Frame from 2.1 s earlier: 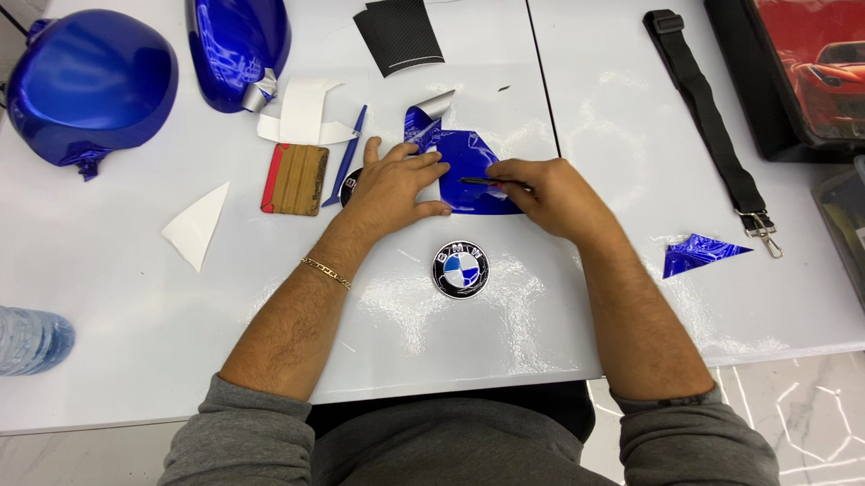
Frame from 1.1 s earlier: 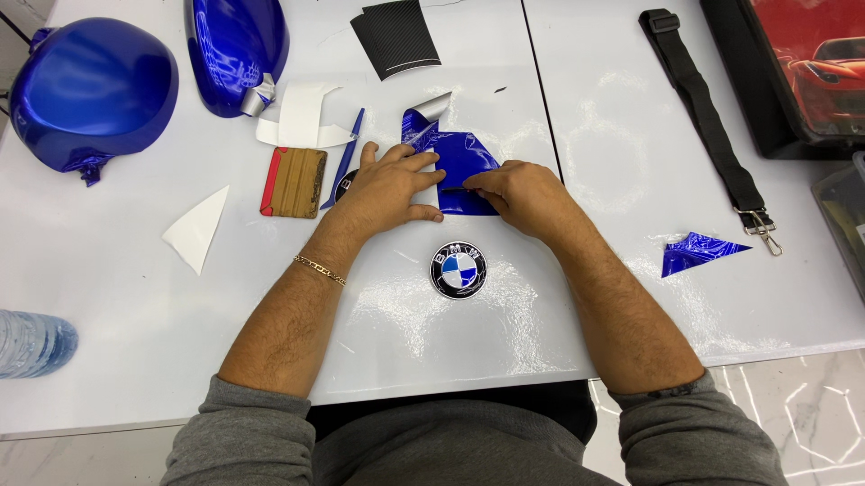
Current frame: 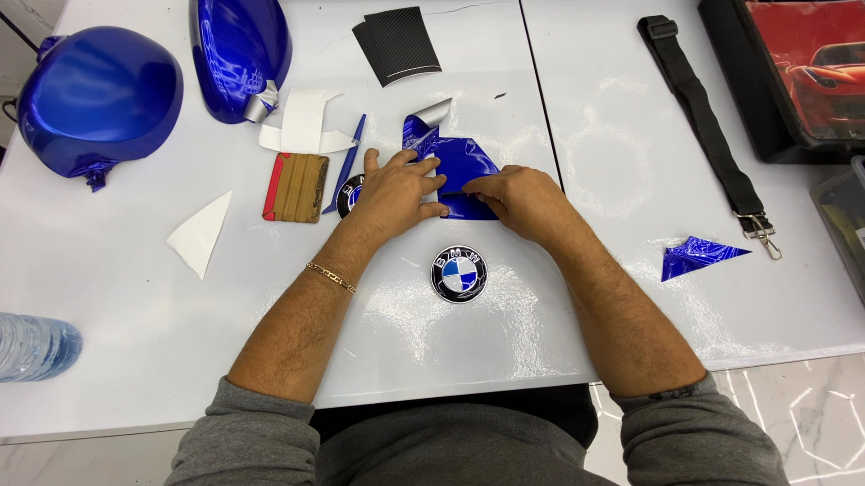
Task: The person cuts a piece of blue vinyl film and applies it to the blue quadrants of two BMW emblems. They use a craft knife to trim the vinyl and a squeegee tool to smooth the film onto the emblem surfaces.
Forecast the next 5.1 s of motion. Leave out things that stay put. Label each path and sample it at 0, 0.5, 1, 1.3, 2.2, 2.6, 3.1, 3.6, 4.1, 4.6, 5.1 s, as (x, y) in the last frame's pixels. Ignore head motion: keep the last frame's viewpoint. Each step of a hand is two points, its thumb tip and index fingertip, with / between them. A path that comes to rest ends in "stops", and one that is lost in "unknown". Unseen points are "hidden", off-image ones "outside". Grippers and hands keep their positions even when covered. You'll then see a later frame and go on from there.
black craft knife: (472, 194) (473, 193) (472, 195) (471, 196) (480, 195) (486, 193) (490, 194) (495, 194) (509, 184) (509, 196) (500, 203)
large blue vinyl sheet: (464, 171) (464, 170) (464, 173) (463, 172) (465, 175) (466, 176) (465, 176) (466, 175) (475, 168) (480, 172) (481, 174)
left hand: (446, 208)/(441, 182) (447, 208)/(443, 180) (446, 209)/(444, 181) (445, 208)/(442, 181) (446, 209)/(443, 182) (446, 209)/(443, 181) (445, 209)/(442, 181) (446, 209)/(443, 181) (454, 207)/(451, 183) (465, 220)/(461, 193) (459, 207)/(467, 187)
right hand: (484, 194)/(468, 190) (484, 194)/(468, 189) (486, 197)/(471, 193) (492, 196)/(473, 193) (503, 196)/(485, 192) (506, 196)/(489, 192) (514, 196)/(496, 191) (517, 197)/(498, 192) (530, 190)/(511, 183) (527, 204)/(513, 199) (518, 219)/(510, 211)

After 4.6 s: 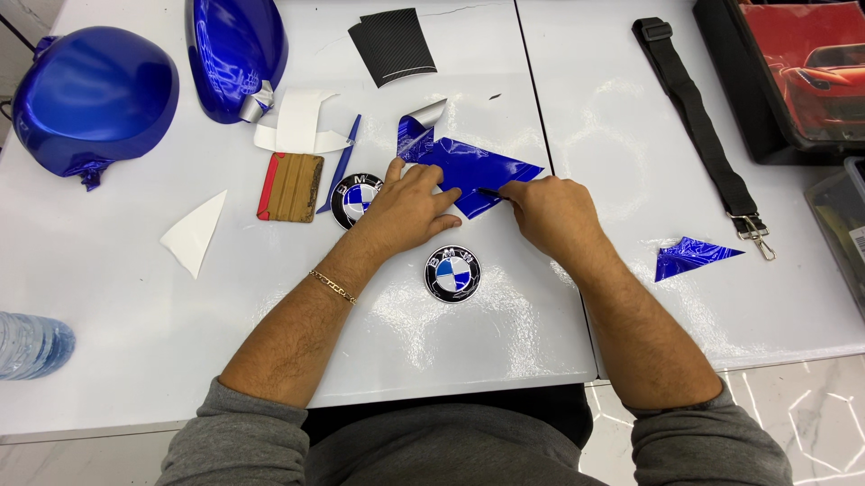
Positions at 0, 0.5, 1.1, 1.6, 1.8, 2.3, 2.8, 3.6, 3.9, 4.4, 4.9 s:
black craft knife: (501, 196) (492, 204) (494, 206) (502, 217) (504, 217) (521, 208) (524, 166) (559, 184) stops
large blue vinyl sheet: (474, 173) (475, 175) (475, 175) (475, 175) (476, 174) (476, 175) (472, 175) (456, 164) (454, 155) (445, 118) (442, 113)
left hand: (459, 220)/(456, 193) (453, 207)/(462, 188) (453, 205)/(462, 188) (454, 205)/(462, 187) (454, 206)/(463, 188) (456, 209)/(462, 187) (467, 214)/(456, 191) (461, 195)/(442, 168) (467, 202)/(438, 163) (453, 178)/(437, 127) (432, 169)/(431, 124)
right hand: (520, 204)/(507, 199) (511, 219)/(503, 211) (515, 223)/(505, 211) (526, 234)/(518, 225) (529, 235)/(521, 227) (533, 214)/(530, 202) (513, 189)/(519, 166) (483, 177)/(486, 166) (471, 181)/(486, 160) (465, 152)/(470, 140) (440, 173)/(457, 153)

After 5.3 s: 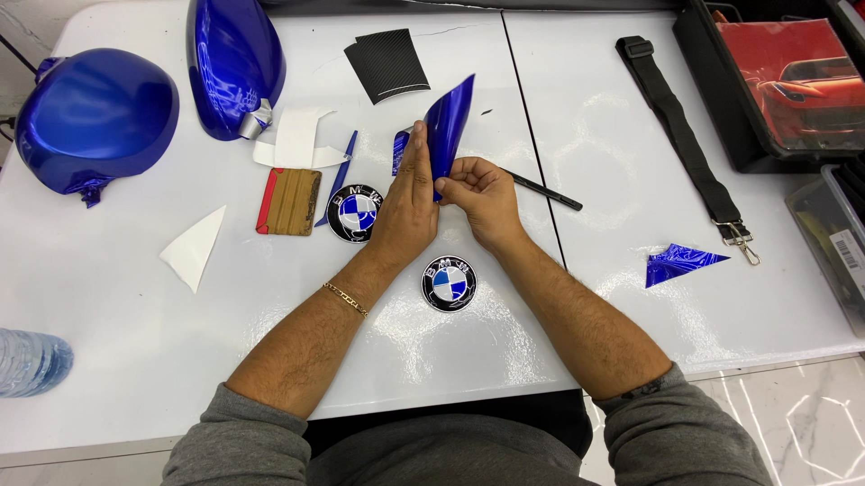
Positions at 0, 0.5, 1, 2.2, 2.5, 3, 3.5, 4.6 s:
large blue vinyl sheet: (445, 132) (439, 133) (441, 135) (451, 133) (453, 132) (446, 135) (407, 143) (399, 154)
round BMW emblem: (449, 283) (449, 283) (449, 283) (449, 283) (449, 283) (449, 283) (449, 283) (446, 259)
left hand: (427, 183)/(426, 137) (425, 184)/(435, 142) (427, 184)/(445, 145) (427, 183)/(445, 145) (428, 183)/(448, 146) (425, 184)/(439, 145) (408, 177)/(411, 135) (443, 261)/(441, 247)
right hand: (434, 182)/(445, 170) (466, 167)/(462, 169) (462, 172)/(462, 178) (461, 175)/(465, 173) (462, 176)/(467, 174) (468, 174)/(469, 172) (509, 161)/(510, 164) (498, 163)/(522, 136)

